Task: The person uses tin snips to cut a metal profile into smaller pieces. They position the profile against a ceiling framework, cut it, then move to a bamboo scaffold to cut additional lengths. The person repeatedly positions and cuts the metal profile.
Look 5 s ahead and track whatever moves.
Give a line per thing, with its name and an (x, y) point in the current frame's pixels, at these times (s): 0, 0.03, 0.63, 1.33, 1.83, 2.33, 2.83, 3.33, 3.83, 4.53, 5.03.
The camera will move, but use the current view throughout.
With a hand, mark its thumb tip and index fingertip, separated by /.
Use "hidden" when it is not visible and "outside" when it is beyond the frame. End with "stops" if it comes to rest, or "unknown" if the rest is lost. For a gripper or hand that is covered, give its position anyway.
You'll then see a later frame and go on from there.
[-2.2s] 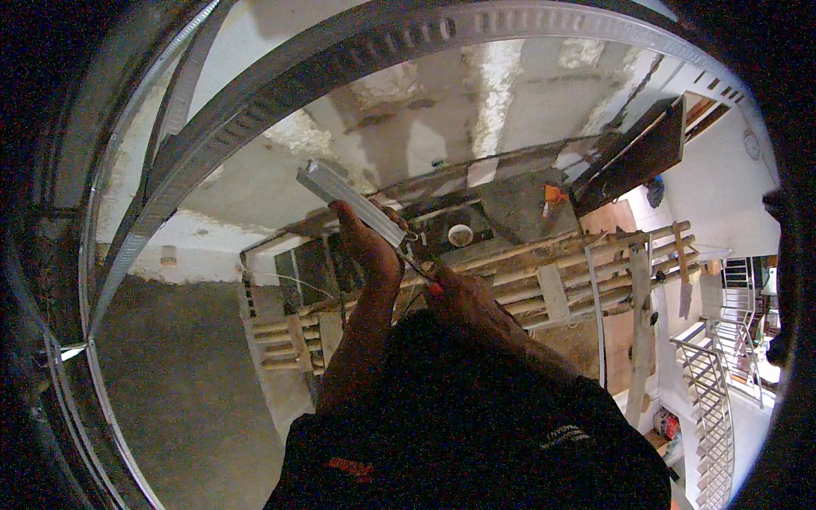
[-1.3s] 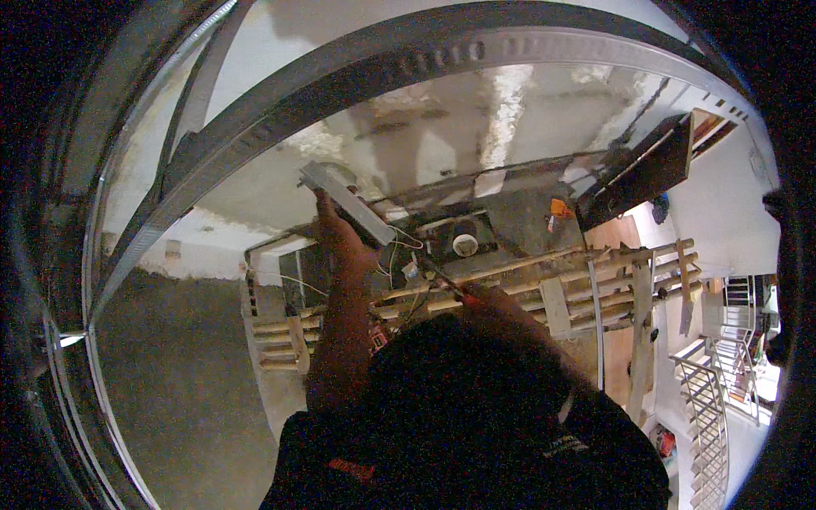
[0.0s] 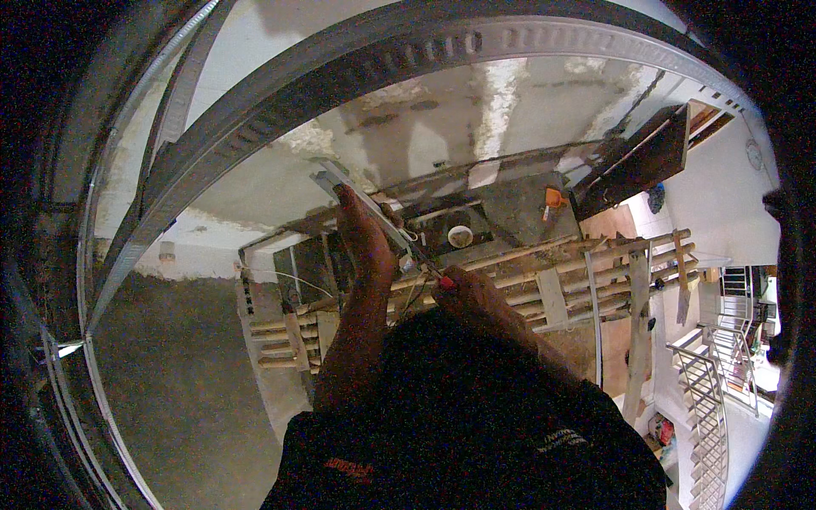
short galvanized metal profile: (365, 208) (364, 208) (362, 212) (363, 211) (363, 206) (326, 205) (353, 205) (367, 207) stops
red-handled tin snips: (439, 274) (438, 274) (437, 280) (439, 279) (446, 278) (466, 284) (446, 282) stops
left hand: (335, 185)/(365, 194) (335, 185)/(365, 193) (338, 186)/(357, 198) (339, 184)/(359, 197) (330, 192)/(363, 191) (307, 186)/(335, 186) (340, 180)/(355, 195) (354, 181)/(363, 195) (354, 176)/(364, 192) (352, 175)/(358, 192) (354, 180)/(360, 197)
right hand: (436, 294)/(448, 283) (436, 295)/(448, 284) (437, 301)/(447, 287) (436, 299)/(446, 294) (437, 307)/(434, 301) (465, 314)/(458, 300) (448, 305)/(457, 290) (448, 295)/(457, 287) stops

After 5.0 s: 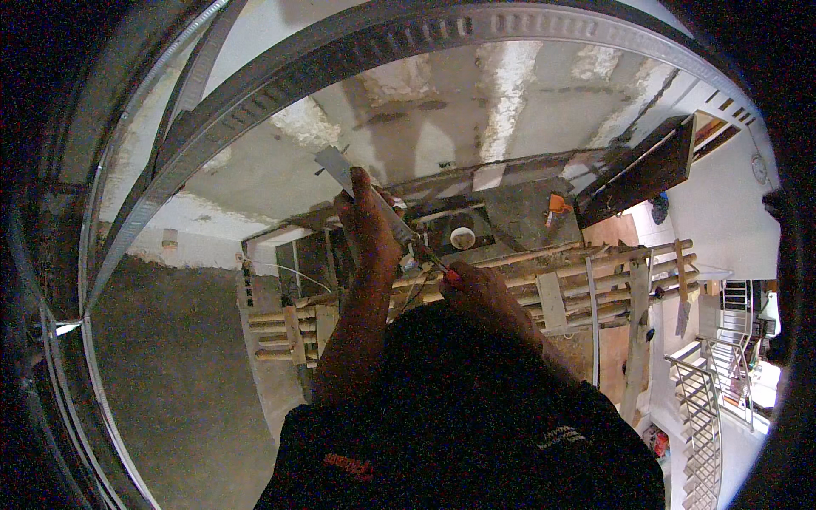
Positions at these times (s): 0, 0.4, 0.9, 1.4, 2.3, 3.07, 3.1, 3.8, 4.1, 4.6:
short galvanized metal profile: (370, 196) (369, 197) (383, 186) (341, 184) (371, 193) (373, 192) (372, 192) (391, 197) (406, 201) (423, 202)
red-handled tin snips: (446, 270) (449, 274) (461, 269) (472, 274) (445, 272) (448, 269) (447, 269) (469, 264) (443, 272) (457, 278)
left hand: (359, 168)/(364, 186) (356, 170)/(365, 188) (360, 174)/(387, 180) (326, 169)/(341, 172) (359, 170)/(360, 181) (362, 172)/(363, 180) (362, 171)/(362, 180) (368, 185)/(390, 189) (391, 190)/(405, 196) (416, 194)/(429, 203)
right hand: (443, 283)/(453, 279) (445, 286)/(457, 290) (447, 294)/(452, 293) (464, 295)/(453, 298) (438, 286)/(447, 282) (441, 285)/(448, 287) (440, 285)/(447, 287) (464, 264)/(465, 245) (446, 270)/(444, 248) (456, 285)/(453, 253)

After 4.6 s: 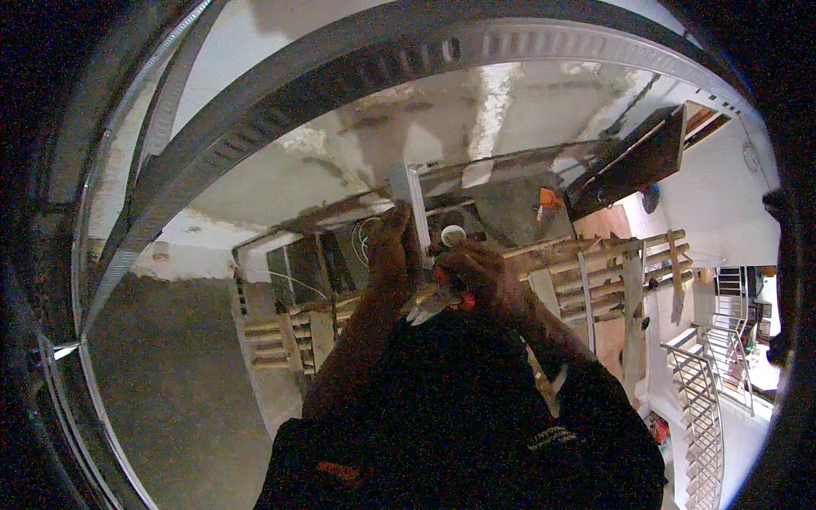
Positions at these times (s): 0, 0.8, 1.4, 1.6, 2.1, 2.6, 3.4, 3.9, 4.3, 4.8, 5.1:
short galvanized metal profile: (411, 214) (398, 224) (412, 231) (406, 233) (399, 241) (403, 247) (419, 244) (390, 252) (402, 258) (355, 298) (140, 255)
red-handled tin snips: (447, 293) (494, 243) (470, 295) (456, 311) (419, 353) (423, 358) (455, 345) (521, 261) (483, 309) (469, 321) (483, 254)
left hand: (403, 207)/(417, 215) (370, 206)/(397, 215) (389, 209)/(417, 217) (390, 212)/(418, 219) (387, 216)/(414, 225) (365, 208)/(410, 220) (389, 200)/(434, 214) (337, 222)/(383, 213) (352, 227)/(390, 225) (310, 272)/(346, 261) (104, 287)/(109, 217)
right hand: (447, 300)/(443, 269) (463, 257)/(465, 257) (447, 295)/(458, 275) (443, 298)/(449, 283) (425, 329)/(432, 310) (423, 335)/(434, 316) (472, 339)/(449, 319) (496, 284)/(490, 255) (476, 316)/(462, 287) (466, 318)/(446, 281) (460, 283)/(457, 237)

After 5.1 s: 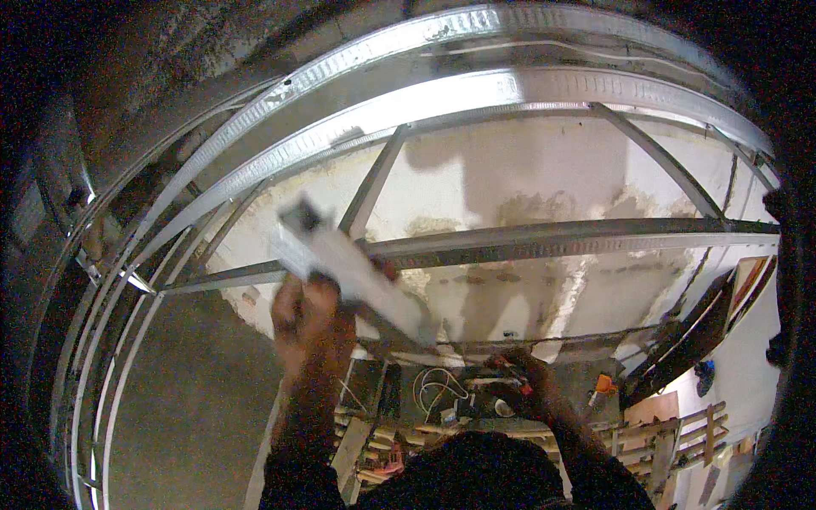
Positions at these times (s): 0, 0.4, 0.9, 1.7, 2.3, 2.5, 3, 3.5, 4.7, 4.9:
short galvanized metal profile: (357, 274) (371, 204) (407, 183) (398, 182) (497, 157) (476, 158) (466, 159) (457, 162) (460, 164) (450, 170)
red-handled tin snips: (510, 377) (495, 396) (475, 388) (475, 386) (467, 391) (469, 387) (463, 389) (513, 371) (593, 302) (595, 298)
left hand: (343, 271)/(341, 249) (331, 201)/(355, 174) (397, 190)/(399, 167) (394, 180)/(393, 159) (505, 171)/(481, 151) (481, 172)/(463, 159) (468, 170)/(447, 155) (461, 168)/(443, 161) (455, 153)/(460, 148) (440, 158)/(446, 150)
right hand: (489, 392)/(496, 363) (476, 404)/(484, 376) (461, 405)/(473, 373) (460, 403)/(467, 369) (453, 405)/(458, 370) (455, 402)/(462, 370) (448, 404)/(454, 372) (489, 370)/(488, 338) (526, 302)/(529, 298) (523, 296)/(529, 294)

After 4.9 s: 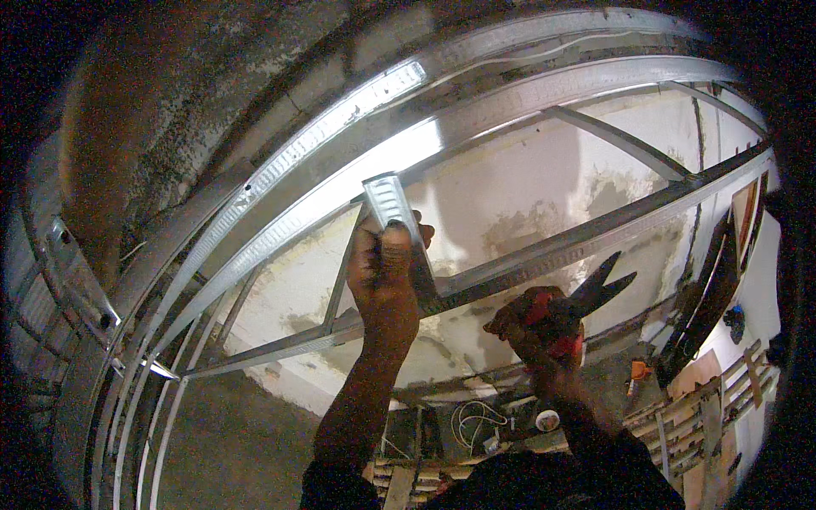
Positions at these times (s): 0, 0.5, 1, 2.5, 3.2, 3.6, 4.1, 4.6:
short galvanized metal profile: (403, 232) (391, 239) (400, 233) (380, 254) (324, 283) (306, 290) (347, 271) (449, 230)
red-handled tin snips: (571, 307) (568, 297) (560, 297) (440, 428) (412, 493) (424, 483) (441, 471) (447, 465)
left hand: (389, 227)/(398, 214) (389, 233)/(401, 228) (418, 281)/(406, 269) (317, 244)/(307, 188) (256, 219)/(251, 195) (220, 205)/(217, 188) (355, 264)/(329, 252) (450, 261)/(432, 210)
right hand: (501, 325)/(507, 322) (517, 311)/(524, 295) (508, 319)/(516, 302) (431, 442)/(423, 416) (424, 507)/(412, 500) (435, 494)/(421, 487) (443, 480)/(429, 469) (449, 486)/(435, 467)

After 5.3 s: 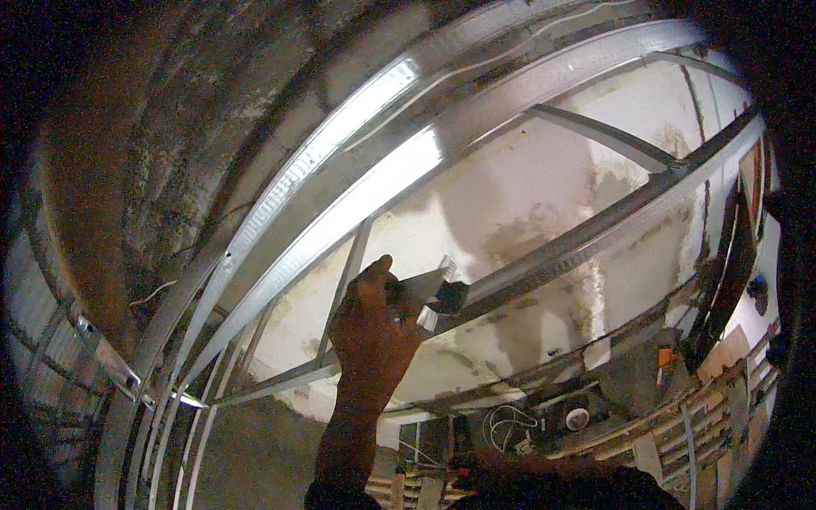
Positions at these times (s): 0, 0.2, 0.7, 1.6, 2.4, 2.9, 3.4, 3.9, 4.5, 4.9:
short galvanized metal profile: (425, 293) (396, 297) (364, 278) (398, 270) (504, 219) (484, 227) (415, 260) (369, 272) (368, 270) (362, 281)
red-handled tin snips: (456, 472) (456, 473) (455, 474) (454, 475) (450, 469) (448, 473) (457, 477) (459, 481) (480, 478) (478, 475)
left hand: (406, 298)/(391, 273) (403, 303)/(367, 280) (395, 307)/(358, 279) (436, 281)/(407, 271) (503, 199)/(487, 179) (487, 205)/(466, 190) (417, 236)/(403, 224) (395, 262)/(376, 250) (403, 262)/(383, 249) (326, 296)/(298, 279)
right hand: (454, 497)/(445, 464) (459, 499)/(449, 471) (457, 493)/(448, 472) (454, 494)/(444, 482) (450, 490)/(448, 484) (448, 487)/(447, 482) (454, 488)/(454, 483) (460, 487)/(460, 483) (474, 481)/(475, 479) (476, 470)/(475, 470)

